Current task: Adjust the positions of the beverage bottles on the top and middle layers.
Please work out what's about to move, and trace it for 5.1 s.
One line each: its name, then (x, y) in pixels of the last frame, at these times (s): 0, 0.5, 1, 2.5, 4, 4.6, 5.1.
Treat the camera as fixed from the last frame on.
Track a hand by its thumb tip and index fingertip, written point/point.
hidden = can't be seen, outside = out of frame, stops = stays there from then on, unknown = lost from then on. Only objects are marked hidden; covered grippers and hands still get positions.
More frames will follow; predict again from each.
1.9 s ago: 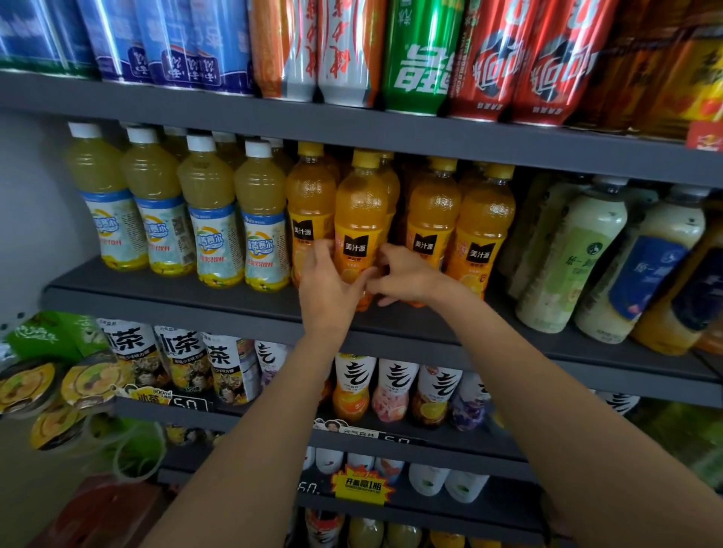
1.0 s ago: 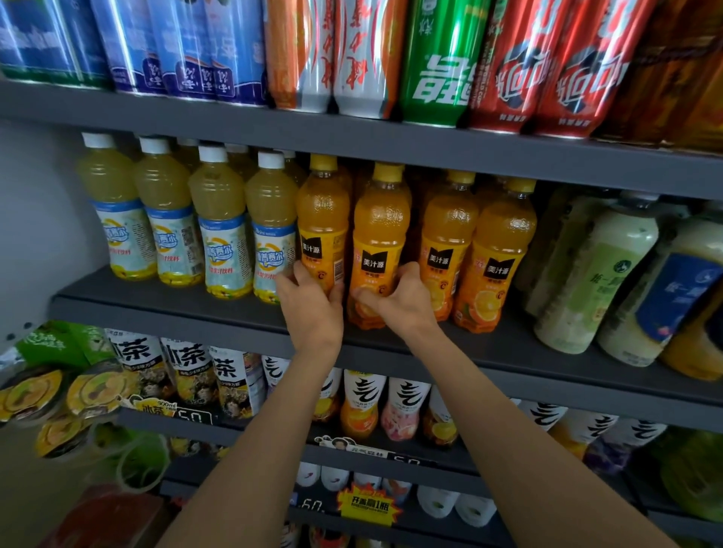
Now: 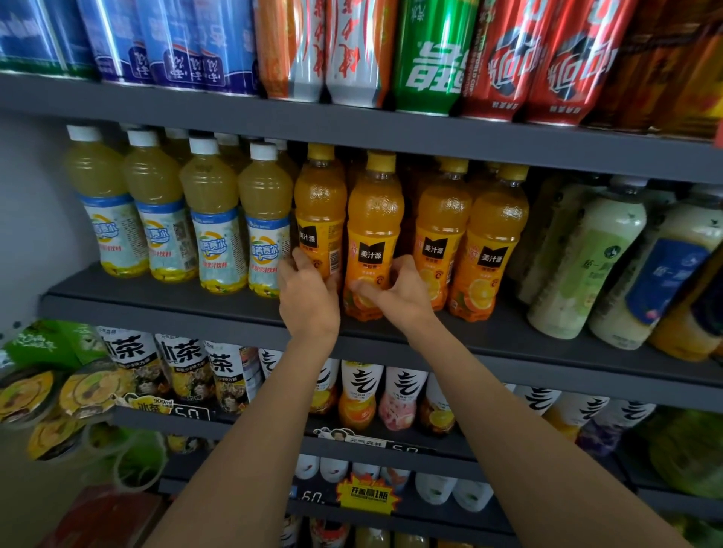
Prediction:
left hand: (333, 269)/(295, 245) (331, 279)/(288, 247) (378, 294)/(338, 264) (444, 281)/(400, 267) (495, 302)/(450, 271) (491, 293)/(446, 253) (491, 296)/(446, 257)
right hand: (350, 281)/(384, 262) (374, 268)/(409, 252) (409, 263)/(449, 263) (458, 286)/(484, 270) (465, 273)/(472, 262) (467, 284)/(485, 267) (491, 294)/(492, 280)

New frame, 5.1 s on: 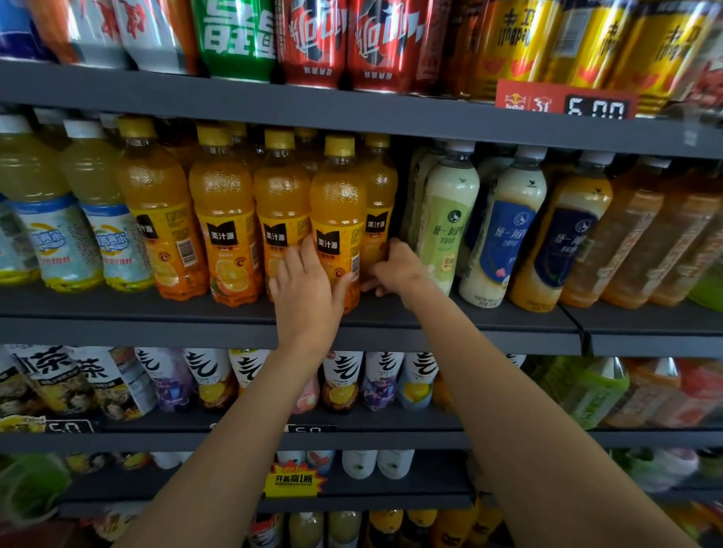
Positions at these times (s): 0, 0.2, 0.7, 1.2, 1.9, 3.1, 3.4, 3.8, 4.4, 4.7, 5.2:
orange juice bottle with yellow cap: (162, 211) (162, 211) (162, 211) (162, 211) (162, 211) (161, 210) (173, 208) (182, 209) (193, 209) (183, 207) (187, 205)
left hand: (350, 268)/(306, 234) (350, 269)/(306, 234) (350, 267)/(306, 233) (360, 265)/(311, 238) (249, 279)/(207, 253) (180, 273)/(144, 250) (176, 272)/(161, 238) (191, 273)/(155, 240) (198, 275)/(153, 237) (196, 275)/(149, 240) (198, 272)/(153, 236)
right hand: (370, 268)/(374, 255) (357, 270)/(377, 253) (359, 262)/(371, 248) (341, 304)/(353, 263) (314, 274)/(376, 253) (201, 237)/(225, 237) (157, 253)/(189, 255) (220, 247)/(252, 249) (211, 258)/(254, 256) (210, 262)/(249, 261) (207, 266)/(253, 260)

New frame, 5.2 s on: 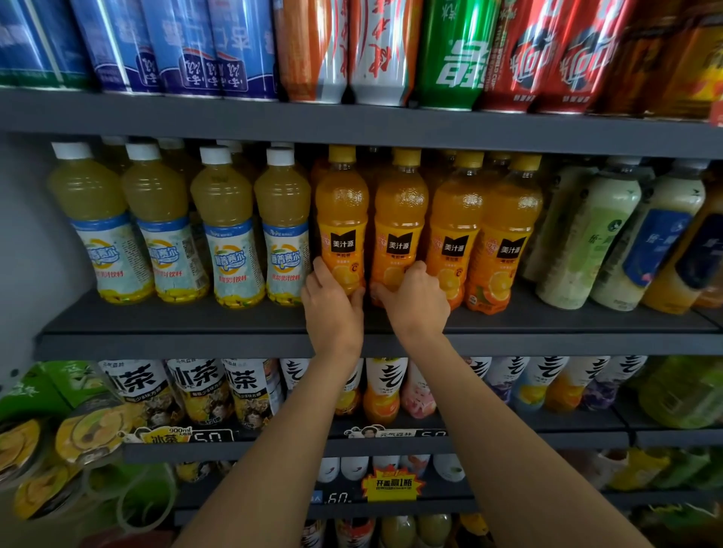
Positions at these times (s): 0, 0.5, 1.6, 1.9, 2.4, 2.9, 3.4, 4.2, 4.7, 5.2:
left hand: (359, 286)/(315, 253) (361, 296)/(316, 261) (358, 285)/(320, 269) (360, 289)/(314, 266) (355, 288)/(310, 264) (349, 278)/(325, 250) (589, 280)/(572, 235) outside outside outside
right hand: (372, 280)/(408, 273) (380, 280)/(410, 276) (493, 265)/(528, 266) (466, 267)/(481, 263) (382, 287)/(411, 286) (406, 259)/(422, 268) (642, 281)/(653, 286) outside outside outside

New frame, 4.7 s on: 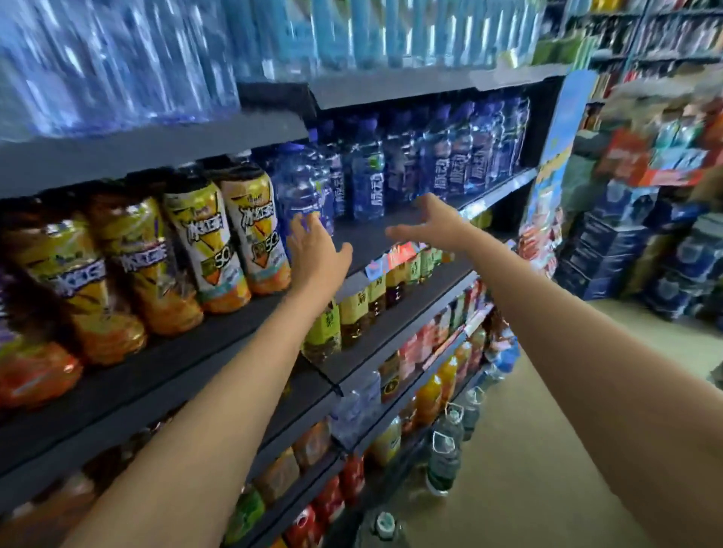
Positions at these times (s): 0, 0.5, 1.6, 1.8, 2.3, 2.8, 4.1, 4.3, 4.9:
blue drink bottle with lime label: (329, 175) (329, 175) (329, 175) (329, 175) (329, 175) (320, 182) stops
blue drink bottle with lime label: (367, 169) (367, 169) (370, 162) (366, 171) (344, 180) (340, 180) (344, 175) (341, 177) (352, 174)
blue drink bottle with peach label: hidden (405, 157) (405, 157) (405, 157) (405, 157) (405, 157) (380, 167) (377, 166) (387, 160)
left hand: (342, 241)/(313, 212) (319, 210)/(272, 211) (319, 220)/(271, 212) (319, 224)/(276, 222) (318, 222)/(277, 216) (333, 212)/(302, 203) (360, 204)/(335, 187) (362, 203)/(332, 196) (390, 187)/(376, 175)
right hand: (384, 229)/(414, 203) (344, 216)/(348, 199) (347, 184)/(355, 176) (372, 164)/(392, 150) (344, 194)/(358, 172) (352, 202)/(357, 180) (379, 193)/(379, 171) (381, 188)/(379, 172) (427, 151)/(440, 115)

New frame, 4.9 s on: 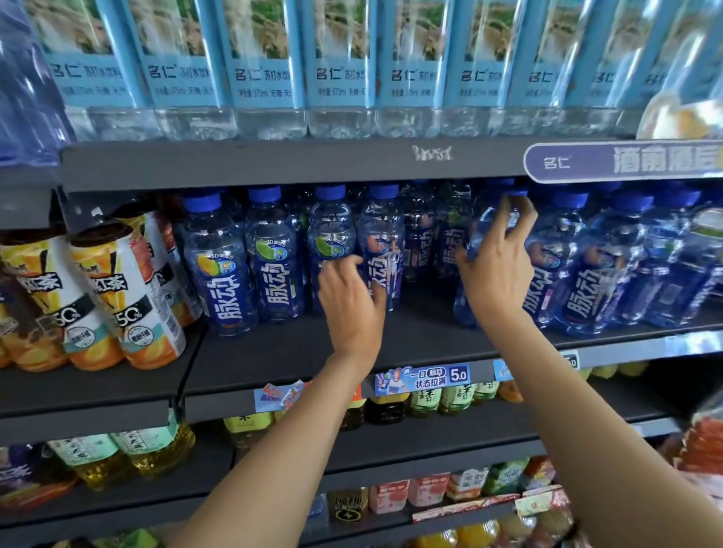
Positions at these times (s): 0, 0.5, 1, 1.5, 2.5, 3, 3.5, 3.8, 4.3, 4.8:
blue drink bottle with peach label: (488, 255) (485, 259) (426, 246) (430, 236) stops
blue drink bottle with peach label: (551, 260) (551, 260) (551, 260) (539, 259) (431, 264) (413, 264) (421, 262) (424, 264) (377, 276) (269, 286)
blue drink bottle with peach and athlete label: (602, 264) (602, 264) (602, 264) (602, 264) (602, 264) (602, 264) (598, 254) (577, 259) (448, 268) (332, 282)
blue drink bottle with peach label: hidden hidden (488, 238) (488, 238) (495, 239) (471, 241) stops
left hand: (372, 285)/(354, 262) (391, 275)/(358, 251) (386, 281)/(359, 250) (500, 299)/(474, 261) (470, 290)/(411, 277) (447, 290)/(390, 277) (456, 286)/(399, 274) (458, 287)/(396, 274) (409, 299)/(346, 286) (300, 306)/(230, 291)
right hand: (463, 248)/(505, 198) (467, 254)/(522, 226) (409, 278)/(444, 255) (536, 247)/(600, 209) (488, 252)/(523, 215) (459, 242)/(501, 213) (567, 251)/(643, 215) (564, 268)/(615, 257) (429, 297)/(474, 251) (310, 320)/(356, 257)

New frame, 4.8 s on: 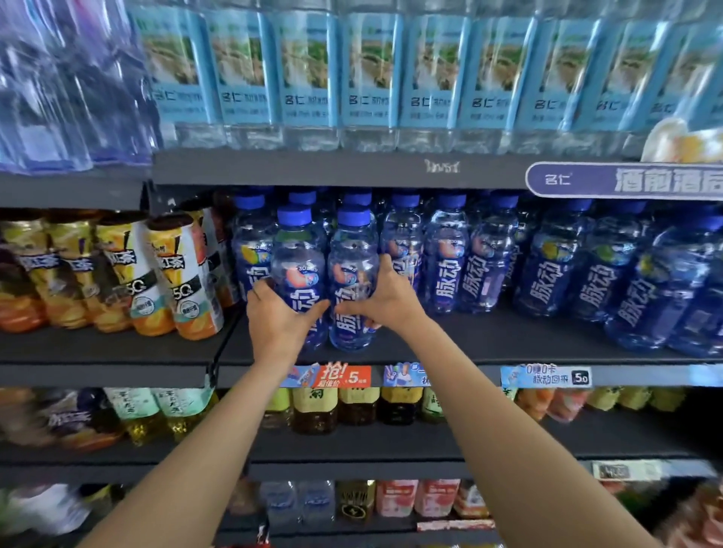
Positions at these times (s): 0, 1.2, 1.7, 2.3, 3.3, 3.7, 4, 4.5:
blue drink bottle with peach label: (298, 277) (243, 276) (241, 277) (249, 282) stops
blue drink bottle with peach and athlete label: (354, 278) (301, 275) stops
blue drink bottle with lemon label: (661, 282) (661, 282) (661, 282) (661, 282) (529, 287) (367, 277) (355, 275) (360, 271)
blue drink bottle with lemon label: outside outside outside outside (609, 289) (434, 277) (424, 274) (427, 269)
left hand: (323, 297)/(265, 278) (267, 301)/(221, 284) (261, 304)/(209, 282) (495, 304)/(489, 276) (551, 314)/(510, 293) (392, 304)/(347, 282) (380, 318)/(331, 298) (420, 295)/(398, 275)
right hand: (330, 309)/(377, 258) (281, 305)/(320, 279) (279, 310)/(314, 284) (577, 271)/(619, 255) (557, 307)/(597, 290) (401, 304)/(440, 274) (399, 318)/(429, 286) (479, 273)/(505, 262)

